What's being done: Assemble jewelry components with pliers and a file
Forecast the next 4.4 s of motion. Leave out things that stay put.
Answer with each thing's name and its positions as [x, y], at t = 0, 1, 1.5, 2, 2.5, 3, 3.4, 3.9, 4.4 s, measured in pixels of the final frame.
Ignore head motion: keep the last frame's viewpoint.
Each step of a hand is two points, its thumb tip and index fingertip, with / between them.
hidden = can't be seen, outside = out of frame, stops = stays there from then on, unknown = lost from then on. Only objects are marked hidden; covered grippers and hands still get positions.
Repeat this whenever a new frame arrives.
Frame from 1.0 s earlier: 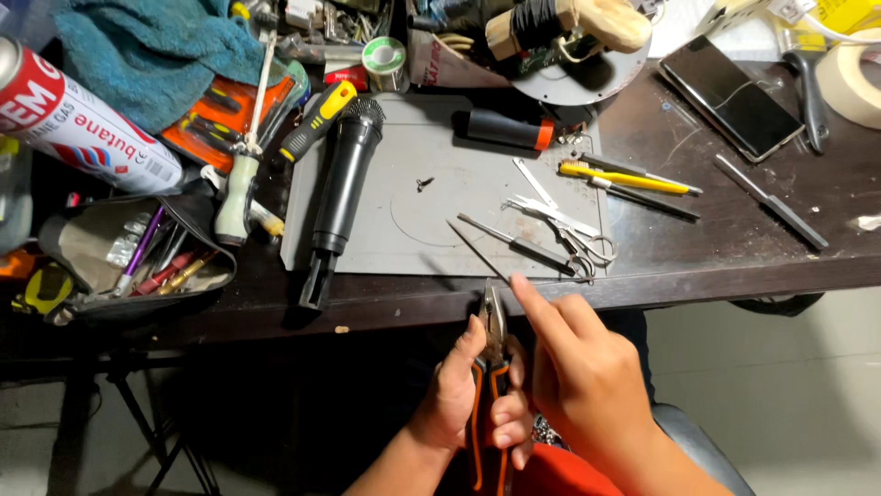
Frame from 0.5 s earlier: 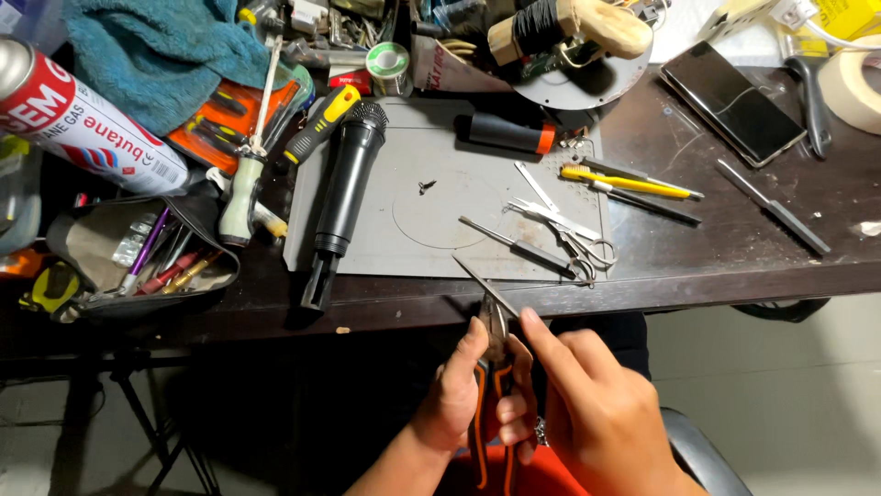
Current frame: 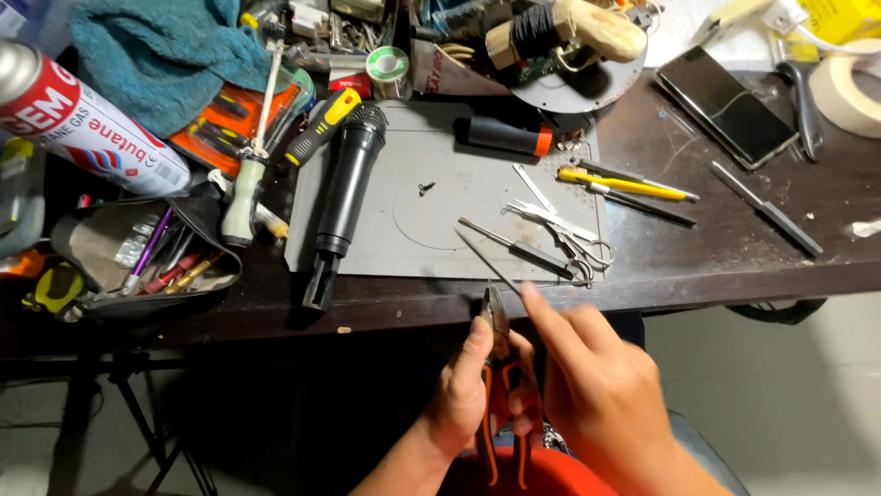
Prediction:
orange-handled pliers: [498, 369] [503, 364] [502, 353] [500, 356] [499, 354] [516, 354] [512, 355] [484, 340] [387, 237]
needle file with black and yellow handle: [513, 285] [519, 280] [587, 260] [565, 314] [552, 314] [654, 248] [667, 228] stops
small metal jewelry piece: hidden hidden [529, 299] [529, 303] [528, 306] [548, 314] [548, 309] [525, 282] [571, 228]
left hand: [480, 319]/[528, 369] [490, 315]/[529, 356] [524, 342]/[508, 363] [520, 348]/[506, 368] [518, 347]/[506, 369] [525, 359]/[504, 367] [524, 363]/[509, 364] [490, 371]/[467, 304] [411, 266]/[369, 247]
right hand: [563, 340]/[531, 293] [573, 333]/[537, 284] [618, 303]/[596, 264] [602, 364]/[585, 322] [587, 355]/[568, 320] [675, 282]/[669, 255] [616, 302]/[612, 277] [539, 283]/[523, 274] [581, 229]/[575, 213]

